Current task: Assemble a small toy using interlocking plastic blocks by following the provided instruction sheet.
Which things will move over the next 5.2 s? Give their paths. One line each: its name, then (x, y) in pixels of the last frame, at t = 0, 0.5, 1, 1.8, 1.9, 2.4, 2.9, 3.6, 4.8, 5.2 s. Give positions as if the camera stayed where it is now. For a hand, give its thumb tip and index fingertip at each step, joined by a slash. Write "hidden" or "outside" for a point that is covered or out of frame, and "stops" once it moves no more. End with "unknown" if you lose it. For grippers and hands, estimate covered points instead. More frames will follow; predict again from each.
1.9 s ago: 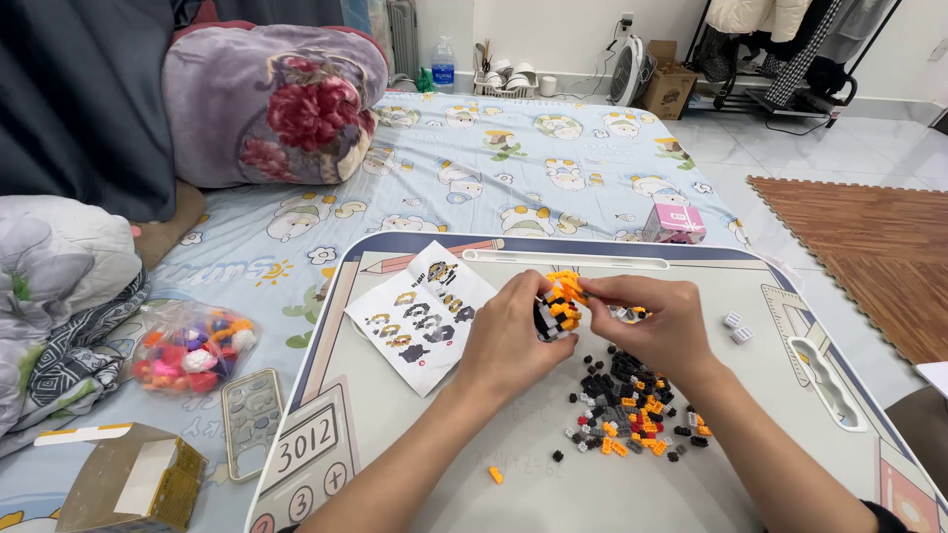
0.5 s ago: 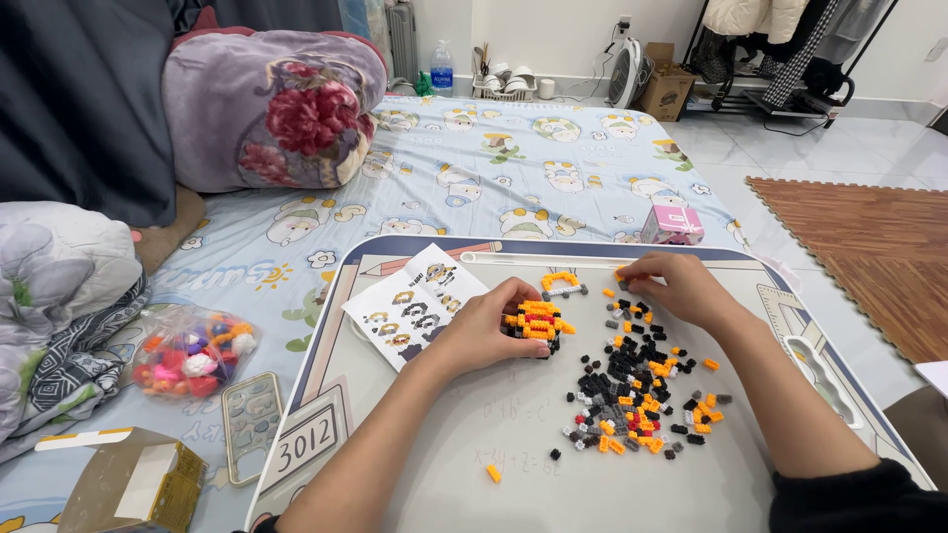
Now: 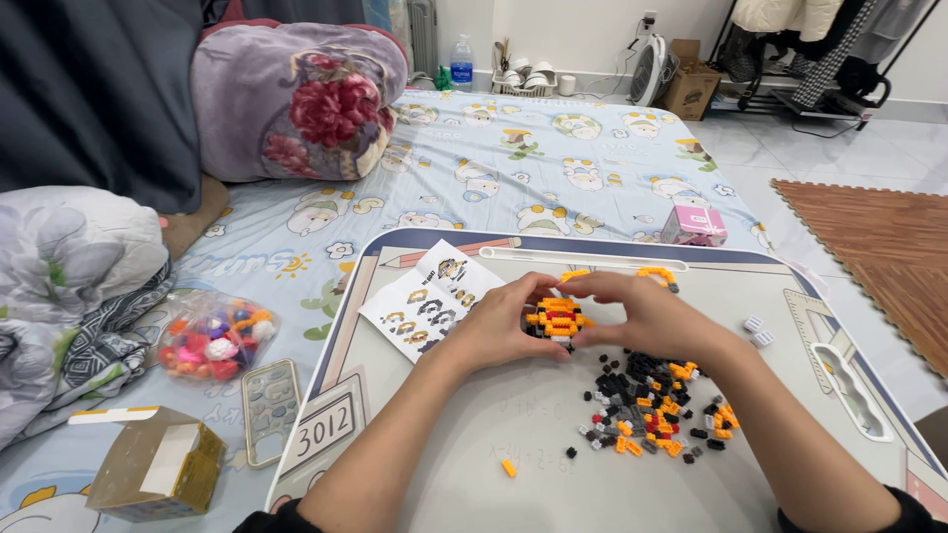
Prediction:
orange, black and white block figure: (555, 320) (556, 327) (558, 327) (543, 404) (541, 405) (540, 410) (555, 376) (554, 323) (536, 324) (539, 323)
paper instruction sheet: (430, 303) (450, 311) (446, 307) (475, 308) (473, 311) (483, 325) (495, 346) (512, 377) stops
left hand: (569, 361)/(556, 284) (435, 306)/(390, 265) (425, 311)/(402, 274) (458, 262)/(458, 261) (457, 264)/(461, 258) (471, 279)/(470, 268) (490, 300)/(482, 304) (503, 326)/(503, 295) (548, 360)/(523, 339) (555, 356)/(537, 327)
right hand: (568, 345)/(558, 290) (570, 346)/(565, 296) (570, 347)/(565, 296) (558, 424)/(537, 383) (558, 429)/(540, 386) (557, 435)/(544, 394) (579, 400)/(565, 357) (570, 348)/(572, 308) (558, 341)/(550, 307) (565, 338)/(552, 305)

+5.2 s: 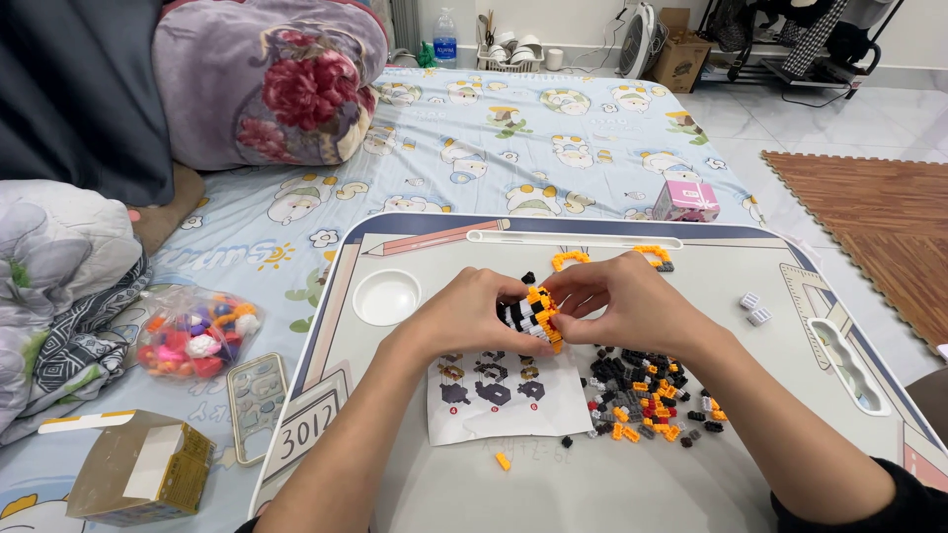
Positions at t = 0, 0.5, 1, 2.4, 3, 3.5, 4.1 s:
orange, black and white block figure: (530, 315) (531, 317) (533, 305) (527, 293) stops
left hand: (547, 350)/(528, 319) (548, 355)/(534, 316) (541, 343)/(536, 304) (546, 339)/(537, 280) stops
right hand: (558, 331)/(543, 296) (562, 332)/(547, 295) (569, 315)/(553, 281) (540, 314)/(536, 281) stops

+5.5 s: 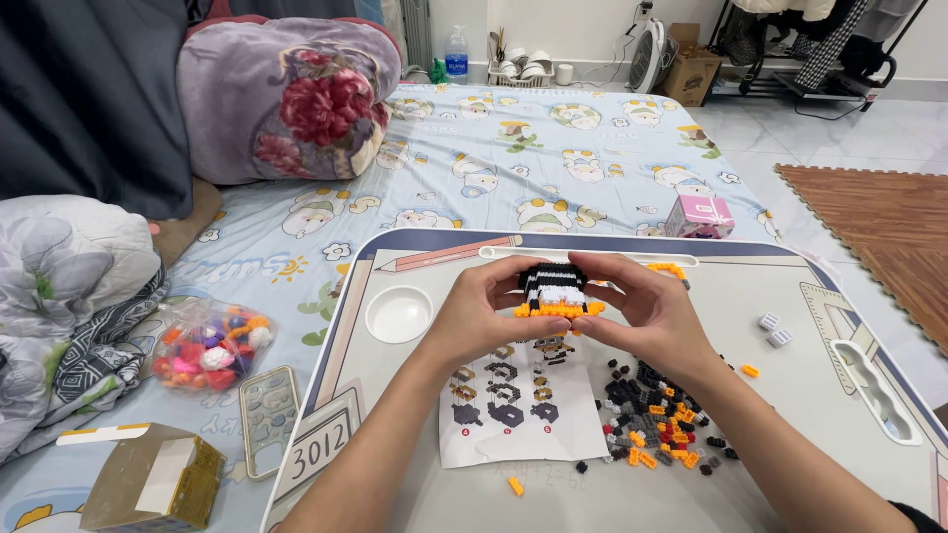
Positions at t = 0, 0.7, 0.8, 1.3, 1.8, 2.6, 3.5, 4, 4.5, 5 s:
orange, black and white block figure: (555, 292) (562, 297) (563, 296) (563, 285) (572, 304) (567, 290) (580, 303) (587, 300) (583, 305) (584, 289)
left hand: (568, 334)/(560, 268) (579, 333)/(567, 269) (580, 333)/(568, 269) (568, 330)/(559, 248) (580, 349)/(577, 274) (567, 262)/(569, 274) (587, 347)/(582, 269) (586, 345)/(576, 263) (586, 346)/(577, 273) (591, 344)/(579, 253)
right hand: (573, 330)/(574, 257) (574, 333)/(579, 266) (574, 331)/(579, 266) (582, 327)/(587, 253) (585, 344)/(585, 269) (590, 276)/(571, 253) (596, 340)/(599, 267) (608, 345)/(602, 258) (604, 349)/(602, 268) (606, 334)/(606, 247)

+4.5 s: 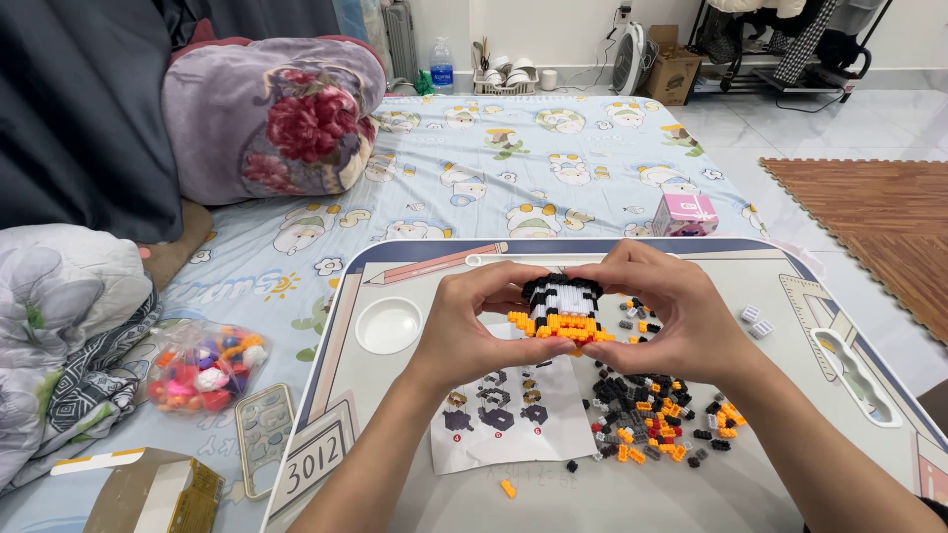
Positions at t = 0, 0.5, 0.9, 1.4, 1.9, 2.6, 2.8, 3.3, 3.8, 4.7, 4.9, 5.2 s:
orange, black and white block figure: (561, 309) (561, 293) (570, 307) (570, 297) (566, 294) (553, 290) (556, 295) (562, 308) (563, 301) (476, 276) stops
orange and gray block ring: (646, 271) (646, 271) (646, 271) (646, 271) (646, 271) (646, 271) (646, 271) (646, 271) (646, 271) (629, 264) stops
left hand: (565, 350)/(553, 278) (570, 348)/(555, 258) (576, 350)/(564, 274) (566, 341)/(551, 267) (566, 339)/(547, 272) (560, 305)/(539, 267) (559, 339)/(547, 245) (541, 307)/(550, 279) (548, 327)/(552, 273) (477, 295)/(476, 247) (481, 291)/(478, 250) (482, 293)/(484, 250)
right hand: (585, 352)/(578, 272) (586, 337)/(580, 251) (582, 347)/(581, 271) (588, 342)/(584, 254) (581, 333)/(574, 259) (569, 289)/(558, 269) (574, 272)/(558, 282) (574, 269)/(562, 301) (565, 264)/(556, 295) (641, 282)/(613, 256) (637, 290)/(613, 265) (640, 286)/(619, 266)

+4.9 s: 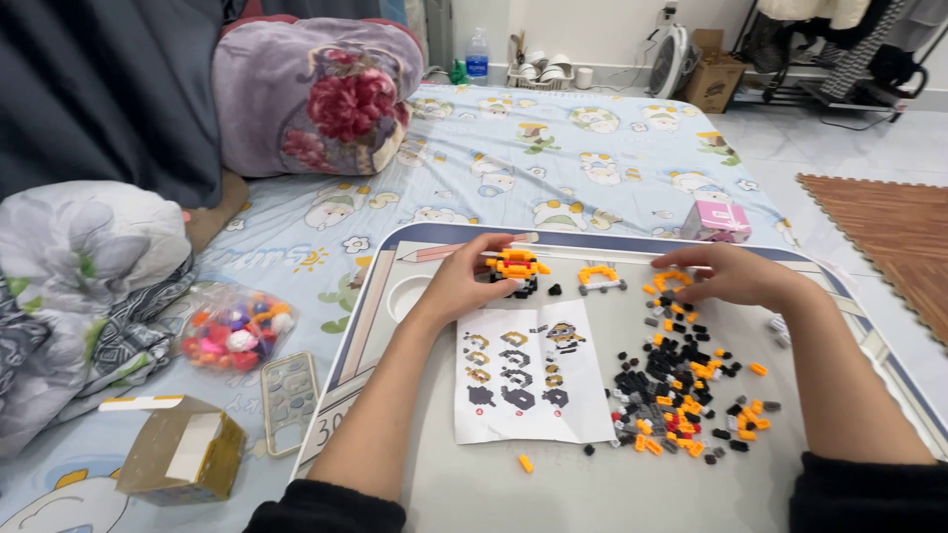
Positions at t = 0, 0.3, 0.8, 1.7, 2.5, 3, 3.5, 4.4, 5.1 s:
orange, black and white block figure: (512, 272) (514, 273) (522, 282) (527, 292) (528, 298) (523, 302) stops
orange and gray block ring: (671, 278) (673, 277) (669, 277) (616, 248) (537, 277) (530, 275) (528, 282) stops
left hand: (516, 284)/(515, 242) (516, 286)/(521, 243) (525, 296)/(526, 255) (532, 312)/(532, 271) (533, 322)/(527, 249) (521, 298)/(524, 260) (523, 307)/(525, 263) (520, 306)/(521, 269) (520, 277)/(519, 278)
right hand: (676, 298)/(651, 269) (678, 294)/(657, 271) (670, 289)/(666, 271) (629, 267)/(618, 244) (555, 299)/(553, 254) (547, 310)/(545, 262) (561, 298)/(545, 262) (545, 305)/(541, 282) (546, 308)/(539, 281)

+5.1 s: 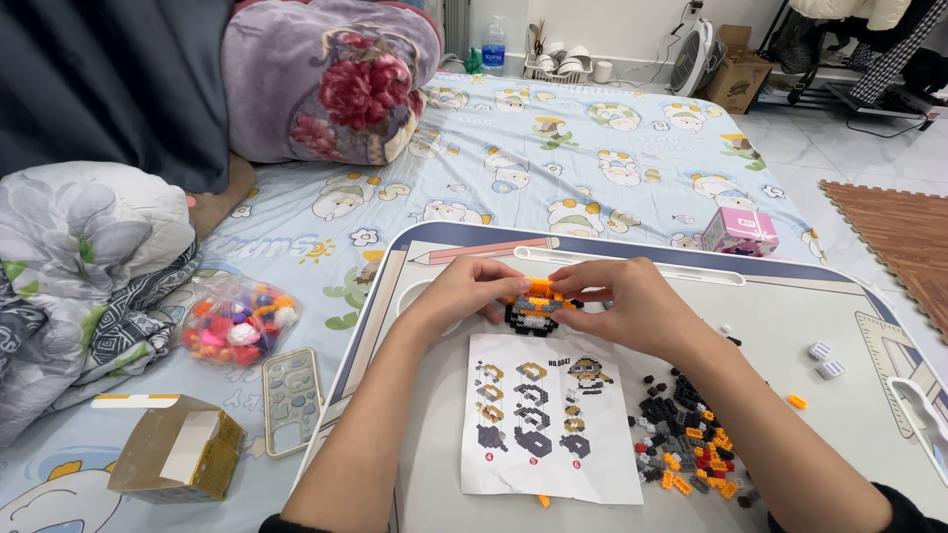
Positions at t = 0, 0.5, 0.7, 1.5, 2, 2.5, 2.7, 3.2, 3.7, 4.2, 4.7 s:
orange, black and white block figure: (533, 311) (532, 312) (531, 313) (539, 311) (531, 291) (537, 292) (537, 300) stops
paper instruction sheet: (547, 416) (547, 416) (547, 416) (547, 416) (547, 416) (547, 416) (547, 416) (547, 416) (547, 416) (526, 392) (535, 399)
orange and gray block ring: (538, 293) (537, 295) (537, 294) (571, 250) (666, 273) (657, 277) stops
small orange brick: (672, 309) (672, 309) (672, 309) (672, 309) (672, 309) (664, 308) (663, 293) (564, 278) hidden hidden hidden
left hand: (534, 285)/(531, 284) (534, 280)/(523, 291) (535, 284)/(525, 292) (546, 317)/(535, 260) (524, 323)/(520, 262) (523, 316)/(522, 264) (512, 285)/(508, 235) (522, 255)/(519, 232) (514, 260)/(514, 251) (505, 250)/(509, 244) (505, 248)/(509, 242)
right hand: (560, 319)/(553, 289) (562, 318)/(554, 288) (563, 318)/(553, 287) (574, 277)/(576, 247) (669, 294)/(668, 257) (658, 318)/(661, 307) (665, 303)/(667, 295) (573, 286)/(565, 270) (543, 463)/(520, 394) (563, 469)/(521, 436) (535, 508)/(523, 491)

